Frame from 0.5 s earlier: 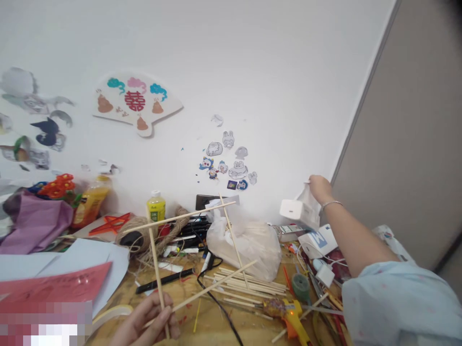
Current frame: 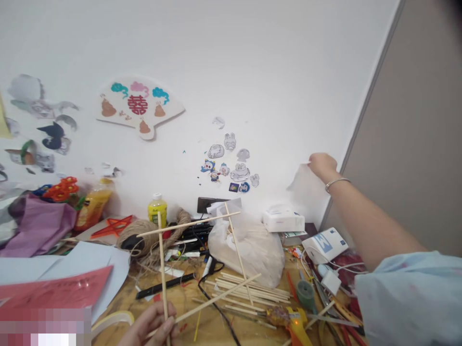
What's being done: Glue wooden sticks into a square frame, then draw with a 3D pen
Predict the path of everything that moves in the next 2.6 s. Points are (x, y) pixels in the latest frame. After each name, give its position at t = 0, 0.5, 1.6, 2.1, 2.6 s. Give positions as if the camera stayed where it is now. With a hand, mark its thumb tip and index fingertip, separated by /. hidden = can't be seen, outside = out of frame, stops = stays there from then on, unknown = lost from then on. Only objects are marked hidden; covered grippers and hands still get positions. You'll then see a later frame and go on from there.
square wooden stick frame: hidden (200, 343) outside outside outside
white tissue sheet: (308, 190) (303, 286) outside outside outside
right hand: (310, 160)/(312, 160) (320, 278)/(326, 285) outside outside outside

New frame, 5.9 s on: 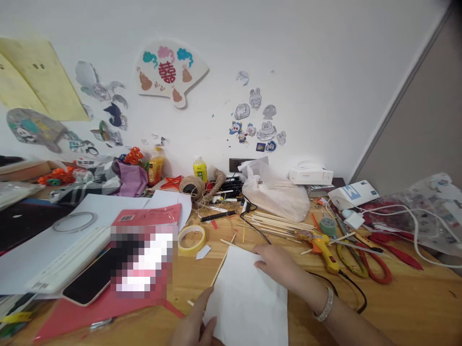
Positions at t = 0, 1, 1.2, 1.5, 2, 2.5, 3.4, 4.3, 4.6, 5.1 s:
square wooden stick frame: (244, 288) (242, 291) (242, 290) (243, 293) (243, 293) (239, 299) (240, 303) (247, 283) (251, 262) (265, 217)
white tissue sheet: (248, 298) (246, 298) (245, 298) (247, 299) (248, 303) (242, 306) (240, 304) (248, 284) (251, 262) (263, 222)
left hand: (208, 312)/(211, 289) (200, 308)/(204, 293) (201, 307)/(201, 293) (236, 310)/(232, 280) (233, 310)/(233, 280) (195, 307)/(190, 312) (218, 259)/(221, 266) (216, 234)/(211, 232) (213, 215)/(207, 208) (229, 180)/(223, 177)
right hand: (260, 262)/(254, 261) (260, 256)/(256, 258) (260, 256)/(256, 258) (269, 250)/(258, 251) (282, 269)/(274, 265) (279, 275)/(271, 271) (274, 270)/(272, 270) (281, 237)/(278, 233) (284, 214)/(281, 209) (299, 183)/(298, 180)

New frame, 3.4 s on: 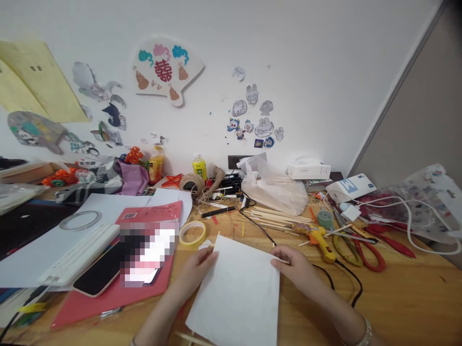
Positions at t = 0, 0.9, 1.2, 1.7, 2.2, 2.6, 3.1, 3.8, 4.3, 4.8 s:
square wooden stick frame: (238, 291) (244, 271) (246, 251) (259, 210) (260, 212) (261, 209) (263, 208) (262, 204) stops
white tissue sheet: (239, 292) (245, 273) (248, 253) (258, 215) (269, 225) (265, 214) (263, 213) (260, 209) (261, 210) (263, 207)
left hand: (218, 252)/(220, 258) (215, 228)/(210, 226) (210, 210)/(206, 204) (225, 176)/(220, 173) (225, 173)/(222, 171) (230, 184)/(218, 170) (228, 174)/(222, 177) (225, 172)/(215, 164) (227, 172)/(222, 167) (228, 173)/(223, 169)
right hand: (272, 261)/(270, 261) (277, 230)/(274, 226) (279, 207)/(276, 202) (292, 177)/(292, 174) (295, 176)/(296, 173) (296, 173)/(296, 172) (296, 176)/(298, 172) (298, 175)/(298, 172) stops

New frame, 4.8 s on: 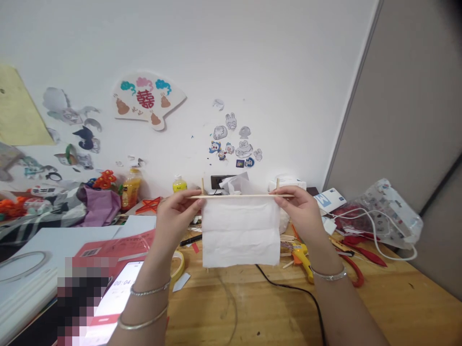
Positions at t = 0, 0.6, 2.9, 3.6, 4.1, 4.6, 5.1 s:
square wooden stick frame: (240, 229) (233, 247) (191, 256) (228, 246) (181, 221) stops
white tissue sheet: (241, 232) (231, 251) (196, 264) (247, 264) (314, 296) (269, 328) (242, 306)
left hand: (205, 199)/(202, 194) (212, 208)/(209, 208) (173, 189)/(178, 190) (195, 205)/(195, 205) (151, 196)/(150, 192) (147, 196)/(145, 192) (144, 195)/(143, 191)
right hand: (275, 196)/(275, 194) (261, 203)/(261, 201) (217, 242)/(212, 222) (267, 210)/(270, 198) (314, 251)/(315, 250) (270, 279)/(257, 277) (211, 279)/(209, 276)

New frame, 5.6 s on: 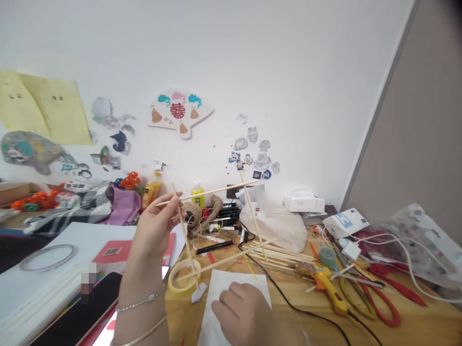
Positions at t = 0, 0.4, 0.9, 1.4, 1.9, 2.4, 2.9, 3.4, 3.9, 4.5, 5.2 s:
square wooden stick frame: (220, 226) (240, 245) (266, 253) (275, 237) (287, 232) (279, 225) (252, 201) (252, 199) (250, 198) (248, 201) (253, 201)
left hand: (183, 198)/(181, 195) (212, 201)/(211, 201) (235, 221)/(234, 209) (242, 233)/(242, 221) (248, 248)/(238, 250) (247, 233)/(234, 244) (232, 216)/(222, 228) (232, 216)/(224, 228) (230, 216)/(222, 230) (235, 233)/(227, 237) (237, 233)/(231, 238)
right hand: (225, 299)/(220, 307) (288, 216)/(289, 202) (301, 212)/(298, 214) (318, 206)/(316, 207) (332, 205)/(329, 206) (322, 206)/(324, 197) (283, 221)/(281, 212) (281, 224)/(287, 237) (282, 222)/(281, 227) (285, 222)/(284, 228) (286, 228)/(285, 229)

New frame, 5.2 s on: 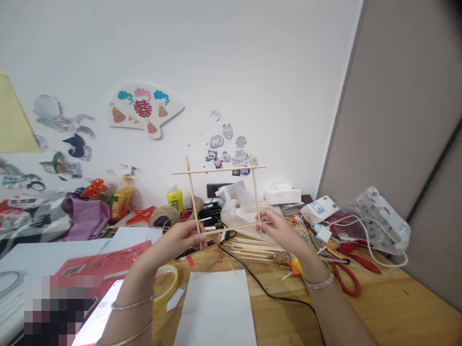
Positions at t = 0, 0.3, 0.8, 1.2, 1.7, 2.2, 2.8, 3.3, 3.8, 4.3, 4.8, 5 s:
square wooden stick frame: (225, 200) (226, 200) (226, 199) (227, 200) (213, 227) (226, 244) (229, 245) (199, 233) (194, 235) (209, 242) (214, 253) (222, 243)
left hand: (208, 235)/(203, 240) (209, 235)/(203, 242) (210, 236)/(206, 240) (209, 235)/(204, 242) (174, 201)/(183, 207) (193, 203)/(203, 208) (197, 207)/(199, 224) (156, 198)/(161, 216) (147, 196)/(154, 214) (175, 199)/(175, 222) (190, 205)/(183, 229) (195, 207)/(198, 226)
right hand: (258, 224)/(258, 224) (258, 224)/(259, 225) (259, 224)/(259, 225) (259, 224)/(260, 226) (250, 238)/(251, 237) (266, 219)/(259, 213) (268, 218)/(264, 234) (284, 200)/(276, 203) (277, 218)/(281, 201) (265, 220)/(259, 211) (255, 226)/(256, 230) (262, 217)/(265, 226)

